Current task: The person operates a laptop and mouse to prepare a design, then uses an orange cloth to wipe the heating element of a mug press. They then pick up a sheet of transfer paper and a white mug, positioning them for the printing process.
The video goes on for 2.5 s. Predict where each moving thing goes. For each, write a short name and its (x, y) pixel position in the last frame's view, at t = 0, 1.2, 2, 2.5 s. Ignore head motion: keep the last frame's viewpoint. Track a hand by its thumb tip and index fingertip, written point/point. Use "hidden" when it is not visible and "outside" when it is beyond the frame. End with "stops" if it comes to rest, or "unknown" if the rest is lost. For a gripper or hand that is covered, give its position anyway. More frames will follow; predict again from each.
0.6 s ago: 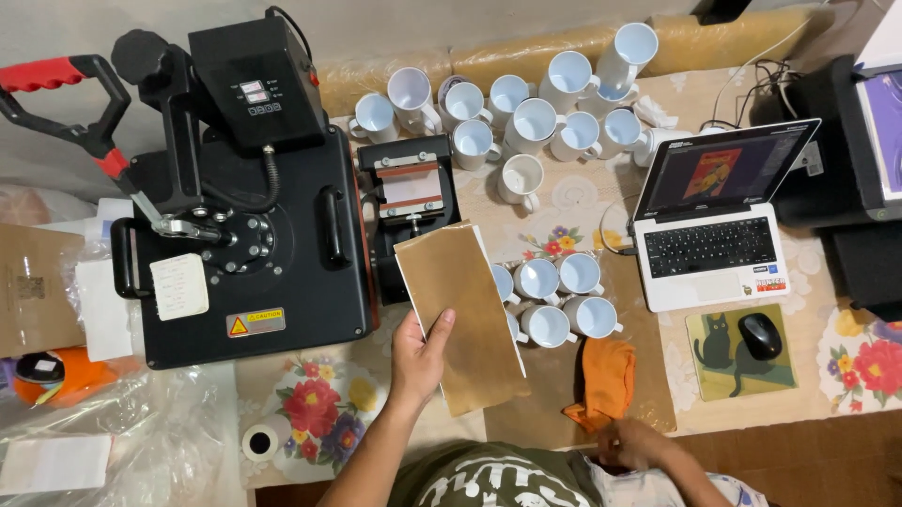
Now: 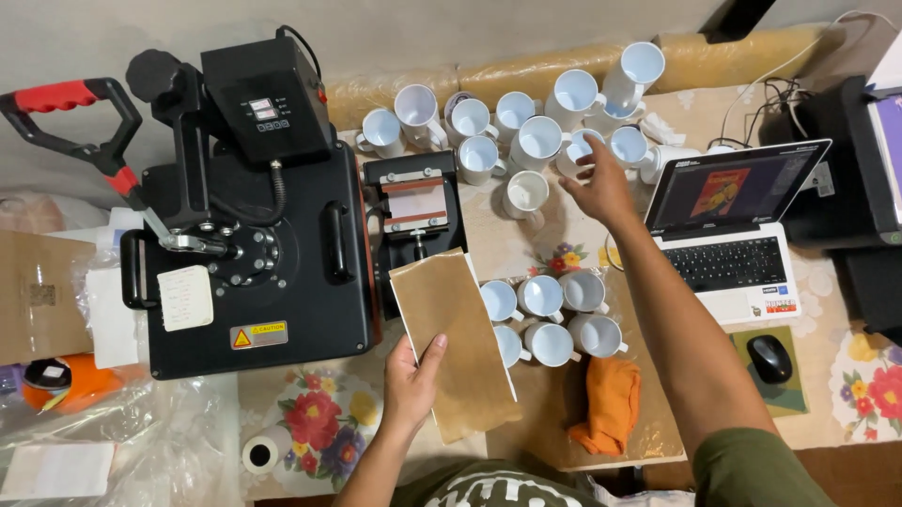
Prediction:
brown transfer paper sheets: (452, 344) (407, 329) (423, 410) (393, 501)
white mug: (536, 144) (474, 314) (462, 405) (436, 440)
left hand: (440, 337)/(441, 323) (398, 327)/(396, 325) (418, 395)/(410, 382) (394, 443)/(383, 390)
right hand: (558, 180)/(584, 135) (479, 346)/(522, 320) (478, 424)/(518, 401) (445, 445)/(497, 429)

